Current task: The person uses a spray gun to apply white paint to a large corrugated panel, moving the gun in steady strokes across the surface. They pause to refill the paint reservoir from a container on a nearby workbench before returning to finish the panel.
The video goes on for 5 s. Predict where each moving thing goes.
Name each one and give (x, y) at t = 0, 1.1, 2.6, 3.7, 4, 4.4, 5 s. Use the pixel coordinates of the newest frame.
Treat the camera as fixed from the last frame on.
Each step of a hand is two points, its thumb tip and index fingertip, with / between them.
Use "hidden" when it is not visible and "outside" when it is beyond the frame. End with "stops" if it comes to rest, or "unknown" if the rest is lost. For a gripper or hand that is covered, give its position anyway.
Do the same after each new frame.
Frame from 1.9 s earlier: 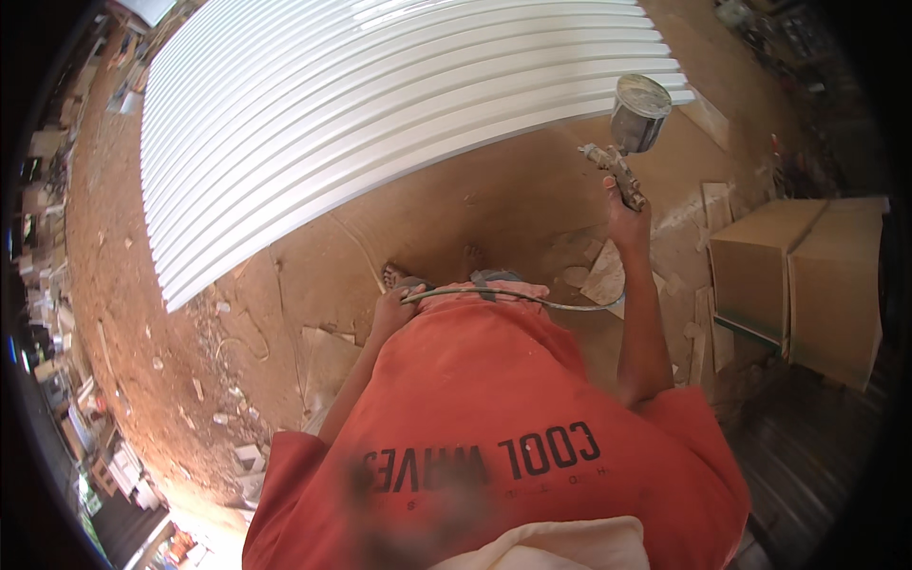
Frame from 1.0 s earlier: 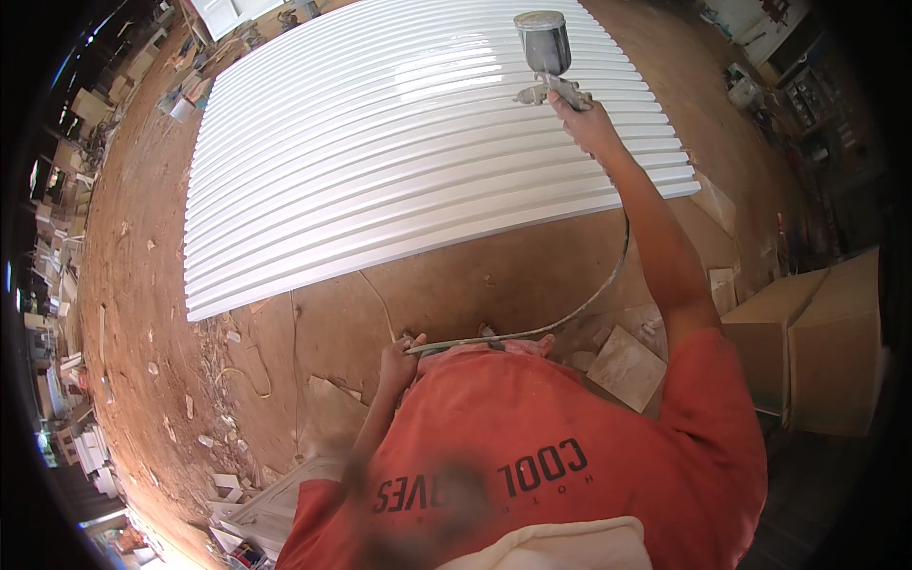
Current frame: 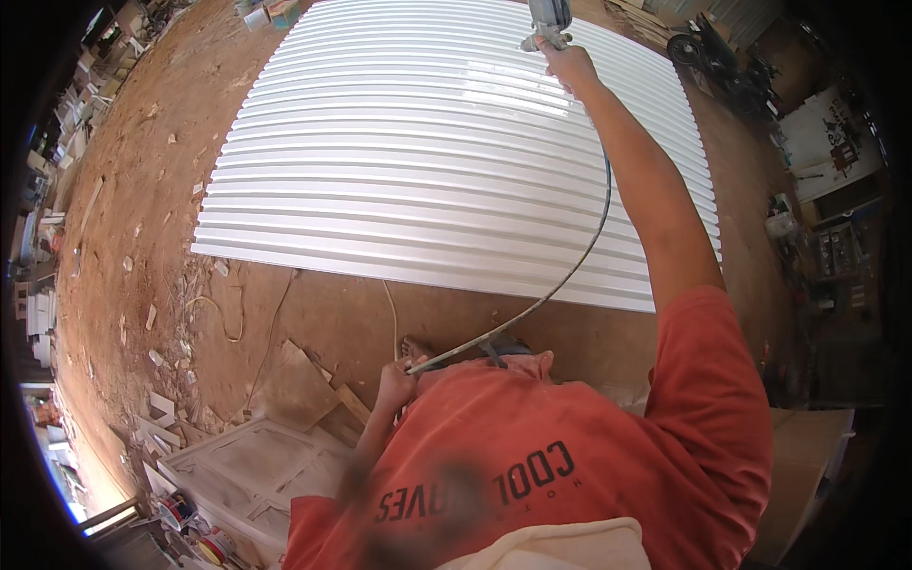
metal spray gun with paint cup: (549, 27) (416, 211) (269, 528) (259, 508) (246, 498) (223, 492) (213, 476)
thin air hose: (543, 301) (511, 350) hidden hidden hidden hidden hidden
round paint-stained spray cup lid: hidden (389, 108) (253, 537) (217, 516) stops
open blue and red paint can: (175, 507) (175, 507) (175, 507) (175, 505) (172, 511) (163, 502) (160, 492)
long flat metal stirring stick: hidden (149, 534) (149, 534) (149, 530) (150, 544) (155, 555) (171, 554)
left hand: (425, 359)/(414, 373) (465, 366)/(455, 352) (276, 509)/(278, 506) (253, 493)/(255, 500) (247, 486)/(249, 491) (222, 478)/(231, 484) (211, 462)/(225, 465)
right hand: (538, 40)/(554, 71) (445, 243)/(423, 240) (268, 539)/(247, 547) (186, 504)/(168, 508) (181, 499)/(166, 517) (162, 480)/(165, 515) (154, 476)/(167, 504)

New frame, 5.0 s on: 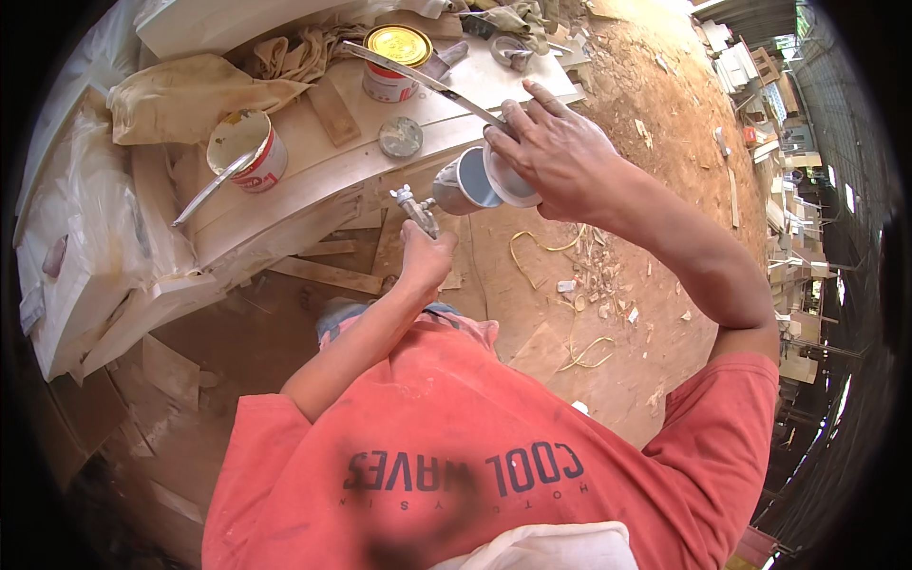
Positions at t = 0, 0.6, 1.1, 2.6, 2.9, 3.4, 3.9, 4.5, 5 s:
metal spray gun with paint cup: (439, 198) (446, 196) (432, 182) (421, 266) (468, 333) (570, 358) (597, 414) (582, 479) (540, 506)
round paint-stained spray cup lid: (400, 137) (400, 137) (400, 137) (462, 267) (514, 362) (594, 353) (614, 429) (587, 517) (545, 546)
open blue and red paint can: (524, 164) (547, 158) (523, 135) (517, 79) (517, 79) (517, 79) hidden hidden hidden
long flat metal stirring stick: (432, 85) (430, 94) (522, 42) hidden hidden hidden hidden hidden hidden
left hand: (450, 235)/(429, 231) (460, 233)/(436, 227) (441, 223)/(424, 217) (419, 288)/(421, 279) (433, 350)/(451, 337) (548, 379)/(553, 371) (591, 417)/(588, 416) (555, 421)/(540, 428) (520, 440)/(508, 446)
right hand: (545, 179)/(503, 129) (540, 176)/(499, 129) (525, 169)/(523, 90) (410, 281)/(435, 247) (469, 354)/(501, 337) (543, 418)/(580, 413) (575, 398)/(595, 411) (590, 449)/(581, 449) (554, 477)/(541, 468)

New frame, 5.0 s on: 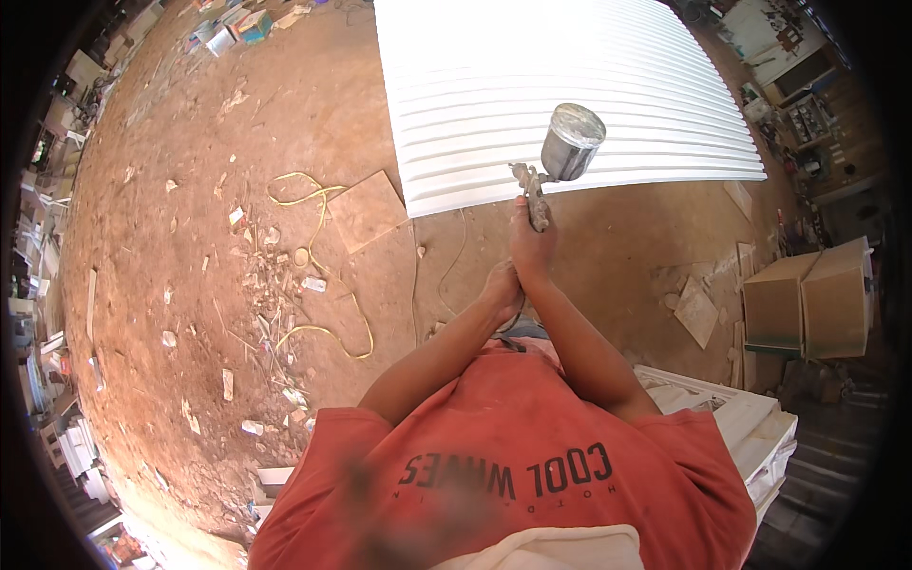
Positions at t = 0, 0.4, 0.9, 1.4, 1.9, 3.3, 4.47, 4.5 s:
metal spray gun with paint cup: (549, 171) (472, 176) (589, 197) (470, 198) (638, 217) (514, 175) (603, 90) (604, 87)
thin air hose: (513, 316) (487, 320) (528, 307) (478, 339) (518, 346) (427, 373) (490, 310) (491, 308)
round paint-stained spray cup lid: (579, 123) (490, 119) (627, 162) (496, 139) (675, 187) (526, 116) (618, 39) (618, 36)
left hand: (523, 254)/(536, 253) (479, 266)/(489, 258) (535, 272)/(545, 276) (469, 287)/(485, 291) (455, 349)/(452, 340) (350, 362)/(346, 362) (358, 329)/(348, 331) (359, 326)/(348, 327)
right hand: (519, 200)/(519, 212) (456, 213)/(461, 211) (553, 214)/(544, 232) (451, 232)/(454, 235) (611, 229)/(612, 235) (490, 216)/(498, 221) (574, 105)/(583, 123) (576, 103)/(585, 121)

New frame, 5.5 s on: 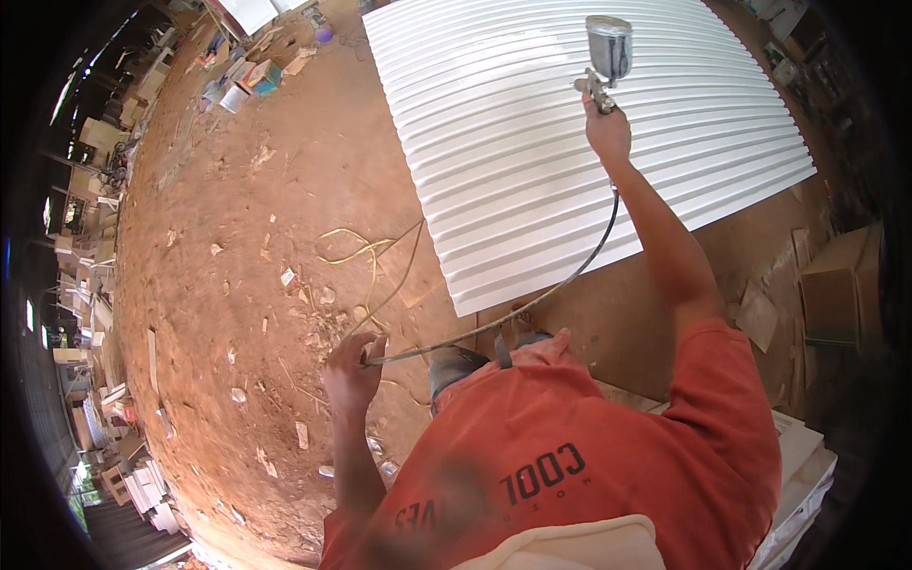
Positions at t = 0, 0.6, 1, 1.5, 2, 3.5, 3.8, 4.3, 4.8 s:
metal spray gun with paint cup: (604, 76) (441, 106) (511, 106) (494, 146) (453, 97) (514, 3) (446, 19) (431, 7) outside
thin air hose: (520, 309) (376, 329) (366, 329) (354, 346) (344, 321) (345, 160) (336, 163) (318, 132) (305, 97)
round paint-stained spray cup lid: (608, 24) (431, 51) (515, 45) (501, 85) (452, 39) outside outside outside outside
left hand: (383, 341)/(371, 343) (284, 289)/(276, 287) (285, 283)/(278, 281) (291, 270)/(285, 267) (275, 272)/(269, 270) (268, 169)/(263, 164) (274, 144)/(271, 139) (281, 108)/(278, 103) (283, 82)/(280, 78)
right hand: (581, 97)/(592, 109) (429, 136)/(450, 151) (486, 135)/(513, 151) (465, 173)/(490, 188) (432, 127)/(459, 142) (489, 19)/(506, 36) (430, 37)/(448, 51) (415, 24)/(432, 39) (433, 1)/(453, 16)

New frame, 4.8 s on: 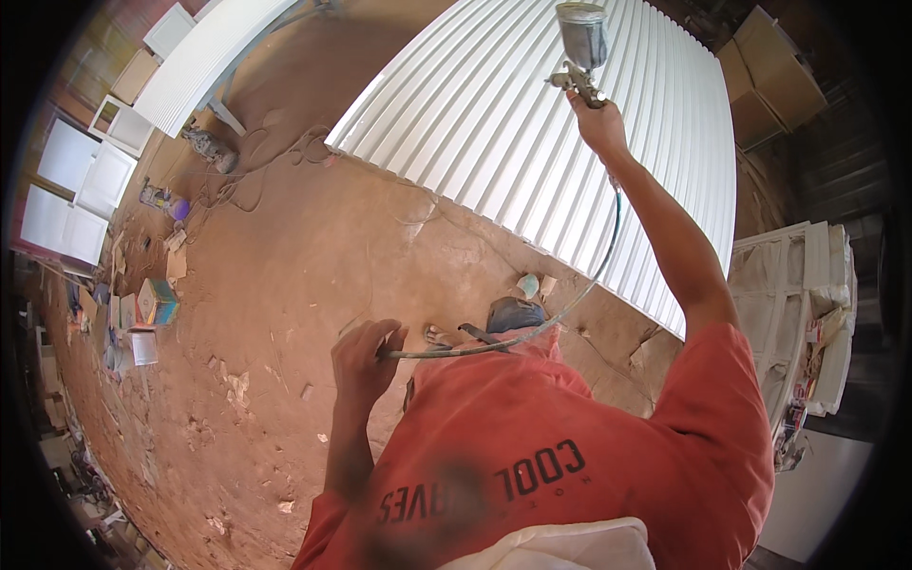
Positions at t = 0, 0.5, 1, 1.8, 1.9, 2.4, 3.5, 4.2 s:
metal spray gun with paint cup: (583, 66) (491, 116) (519, 20) (435, 85) (421, 101) (441, 45) (419, 81) (445, 23)
thin air hose: (542, 329) (520, 352) (487, 230) (422, 286) (417, 293) (423, 245) (427, 264) (424, 219)
round paint-stained spray cup lid: (580, 11) (467, 56) (444, 48) (413, 39) (396, 56) (426, 5) (400, 38) outside
left hand: (402, 330)/(394, 328) (373, 300)/(365, 297) (350, 264)/(342, 261) (303, 234)/(296, 230) (299, 234)/(292, 229) (295, 227)/(289, 225) (307, 218)/(302, 213) (301, 231)/(295, 229)
right hand: (568, 95)/(577, 109) (499, 150)/(515, 165) (505, 39)/(520, 57) (431, 114)/(452, 123) (419, 131)/(440, 141) (434, 67)/(455, 85) (416, 107)/(437, 120) (434, 41)/(451, 57)

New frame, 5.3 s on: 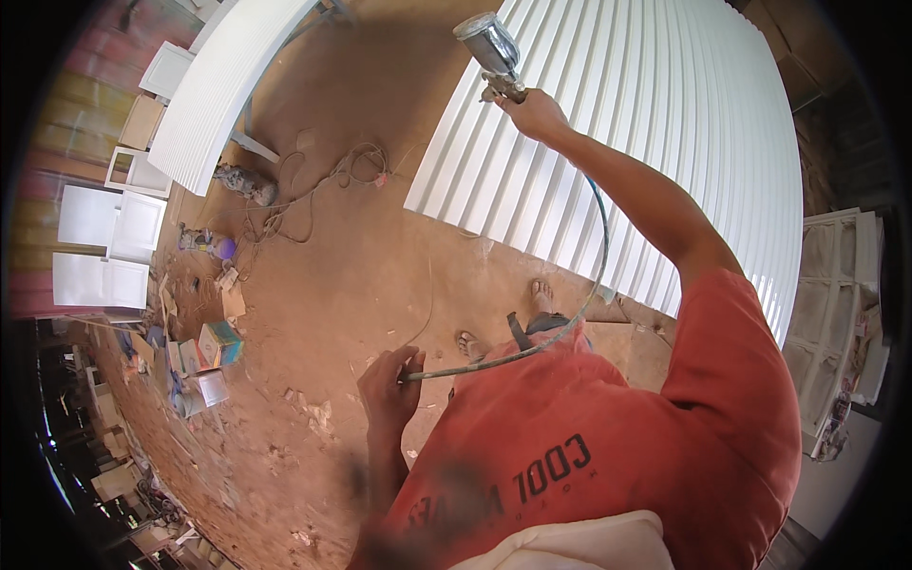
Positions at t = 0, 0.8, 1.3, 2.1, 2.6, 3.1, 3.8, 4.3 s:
metal spray gun with paint cup: (500, 71) (470, 169) (583, 49) (538, 138) (582, 26) outside (573, 7) outside
thin air hose: (551, 341) (506, 431) (468, 326) (270, 238) (350, 140) (424, 112) (427, 118) (430, 111)
round paint-stained spray cup lid: (475, 24) (433, 106) outside (571, 85) outside outside outside hidden
left hand: (420, 352)/(414, 351) (373, 378)/(367, 377) (336, 315)/(328, 305) (282, 159)/(279, 143) (307, 103)/(308, 91) (343, 77)/(356, 67) (362, 70)/(376, 62) (360, 66)/(375, 58)
right hand: (498, 99)/(519, 111) (473, 210)/(497, 208) (558, 73)/(575, 96) (510, 157)/(513, 186) (557, 35)/(572, 61) (569, 3)/(580, 30) (556, 17)/(566, 38) (553, 8)/(564, 28)

